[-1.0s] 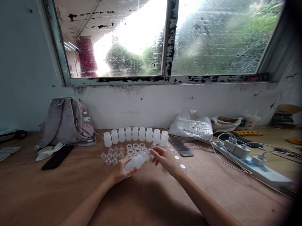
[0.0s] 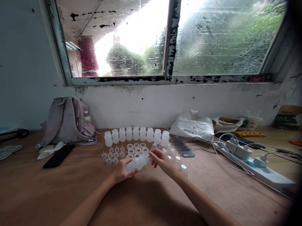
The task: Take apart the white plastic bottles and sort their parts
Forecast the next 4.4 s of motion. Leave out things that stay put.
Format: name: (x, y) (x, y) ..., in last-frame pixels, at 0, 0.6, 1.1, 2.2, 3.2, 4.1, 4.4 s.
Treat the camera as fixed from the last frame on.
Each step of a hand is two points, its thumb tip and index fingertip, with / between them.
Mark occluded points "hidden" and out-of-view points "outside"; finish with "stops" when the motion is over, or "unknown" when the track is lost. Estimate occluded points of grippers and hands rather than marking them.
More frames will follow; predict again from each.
white baby bottle with collar and teat: (135, 164) (139, 170) (139, 172) stops
clear dome cap: (147, 158) (153, 167) (154, 170) (153, 172) (151, 172) hidden hidden
left hand: (137, 170)/(137, 162) (140, 179)/(141, 168) (140, 182)/(142, 170) (141, 184)/(142, 171) (141, 183)/(141, 171) (142, 184)/(142, 172) (143, 185)/(143, 171)
right hand: (150, 153)/(149, 155) (151, 152)/(147, 161) (148, 156)/(145, 165) (147, 161)/(147, 167) (148, 162)/(147, 167) unknown

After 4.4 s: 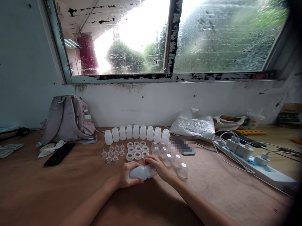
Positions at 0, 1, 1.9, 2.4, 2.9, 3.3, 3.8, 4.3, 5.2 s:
white baby bottle with collar and teat: (139, 173) (97, 142) (101, 141) stops
white screw collar ring: (145, 154) (145, 154) (145, 154) (144, 156) (144, 156) (144, 157) (141, 164) (140, 171) (140, 172)
clear silicone teat: (116, 159) (116, 159) (116, 159) (116, 158) (116, 157) (125, 164) (139, 174) stops
left hand: (143, 183)/(143, 169) (97, 142)/(96, 139) (104, 143)/(103, 140) (119, 155)/(118, 152) (118, 154)/(120, 153) (141, 171)/(143, 166) (137, 167)/(136, 165) (139, 171)/(138, 171) (140, 171)/(140, 169)

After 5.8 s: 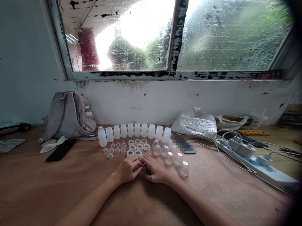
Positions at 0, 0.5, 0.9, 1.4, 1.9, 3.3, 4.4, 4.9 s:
white plastic bottle: (110, 134) (110, 134) (110, 134) (110, 134) (110, 134) (130, 153) (135, 159) (135, 160)
white screw collar ring: (143, 168) (140, 162) (144, 160) (146, 160) (135, 160) (145, 152) (142, 155) (142, 157)
clear silicone teat: (143, 170) (140, 161) (144, 160) (146, 159) (138, 157) (149, 152) (146, 154) (146, 155)
left hand: (141, 168)/(142, 167) (138, 158)/(139, 160) (142, 161)/(143, 159) (143, 173)/(147, 161) (134, 158)/(136, 156) (131, 151)/(134, 150) (138, 164)/(138, 151) (137, 164)/(136, 152)
right hand: (144, 175)/(139, 165) (144, 169)/(140, 160) (147, 161)/(147, 160) (150, 161)/(149, 156) (142, 160)/(140, 157) (152, 151)/(152, 152) (151, 154)/(149, 155) (149, 154)/(150, 158)

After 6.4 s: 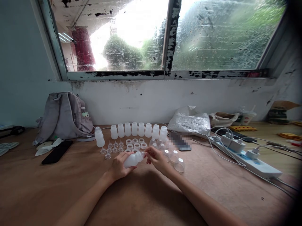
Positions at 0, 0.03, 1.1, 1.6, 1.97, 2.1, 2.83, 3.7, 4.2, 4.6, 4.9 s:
white plastic bottle: (131, 161) (131, 161) (132, 165) (133, 167) (135, 167) (133, 166) (134, 165) (131, 159) (131, 158) (132, 160) (132, 160)
white screw collar ring: (139, 156) (139, 156) (140, 162) (143, 165) (143, 165) (141, 163) (142, 163) (137, 156) (136, 154) (138, 156) (139, 156)
clear silicone teat: (143, 154) (142, 154) (144, 159) (147, 164) (146, 162) (145, 161) hidden (140, 154) (140, 152) (142, 154) (142, 154)
clear dome cap: hidden hidden (154, 148) (154, 148) (154, 148) (154, 148) (154, 148) (151, 152) (147, 148) (143, 153) (143, 154)
left hand: (135, 167)/(135, 153) (135, 167)/(135, 153) (137, 170)/(137, 159) (139, 175)/(140, 162) (137, 175)/(139, 159) (137, 174)/(139, 159) (137, 173)/(138, 157) (134, 165)/(133, 151) (134, 163)/(132, 150) (135, 166)/(135, 153) (135, 166)/(134, 153)
right hand: (146, 153)/(146, 154) (146, 153)/(146, 154) (143, 166)/(140, 157) (144, 158)/(142, 161) (141, 158)/(145, 170) (141, 163)/(140, 162) (141, 162)/(146, 168) (152, 150)/(148, 144) (153, 144)/(150, 144) (147, 149)/(145, 150) (147, 150)/(145, 150)

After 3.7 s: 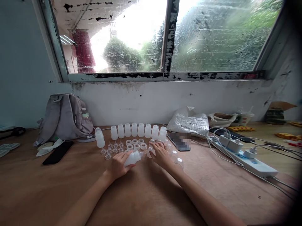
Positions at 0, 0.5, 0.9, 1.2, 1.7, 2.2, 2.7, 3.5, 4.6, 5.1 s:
white plastic bottle: (131, 159) (131, 158) (132, 160) (132, 160) (133, 161) (135, 158) (137, 160) (124, 142) (107, 135) (107, 135)
white screw collar ring: (137, 156) (136, 154) (138, 156) (139, 156) (139, 157) (139, 153) (137, 151) (123, 134) (106, 129) (106, 129)
clear silicone teat: (140, 154) (140, 152) (141, 154) (142, 154) (142, 154) (142, 150) (137, 146) (122, 129) hidden (105, 126)
clear dome cap: (151, 153) (147, 148) (143, 153) (142, 154) (142, 155) (142, 151) (137, 147) (122, 129) (106, 126) (105, 126)
left hand: (134, 164)/(133, 151) (134, 163)/(132, 150) (135, 166)/(134, 153) (135, 166)/(134, 153) (135, 166)/(135, 154) (136, 164)/(136, 153) (139, 168)/(135, 151) (122, 128)/(121, 128) (106, 126)/(104, 125) (121, 147)/(122, 141)
right hand: (152, 151)/(148, 144) (152, 144)/(150, 144) (147, 149)/(145, 150) (147, 149)/(145, 150) (146, 151)/(145, 152) (145, 152)/(142, 147) (141, 162)/(139, 149) (142, 161)/(139, 155) (140, 162)/(138, 159) (139, 161)/(136, 153)

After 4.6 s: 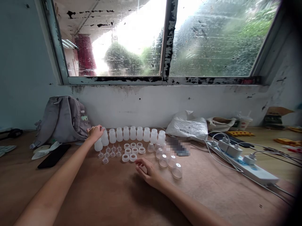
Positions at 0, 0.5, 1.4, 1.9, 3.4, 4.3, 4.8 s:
white screw collar ring: (133, 158) (133, 158) (138, 158) (136, 173) (138, 168) (130, 165) (135, 160)
clear silicone teat: (118, 154) (118, 154) (118, 154) (135, 176) (138, 166) (134, 164) (139, 159)
left hand: (104, 129)/(103, 128) (119, 151)/(120, 145) (132, 165)/(131, 157) (134, 171)/(135, 170) (135, 173)/(138, 167) (132, 164)/(133, 161) (116, 140)/(116, 134)
right hand: (138, 168)/(135, 164) (137, 166)/(134, 157) (140, 162)/(140, 154) (136, 181)/(134, 172) (141, 166)/(140, 162) (137, 164)/(136, 164) (142, 160)/(142, 162)

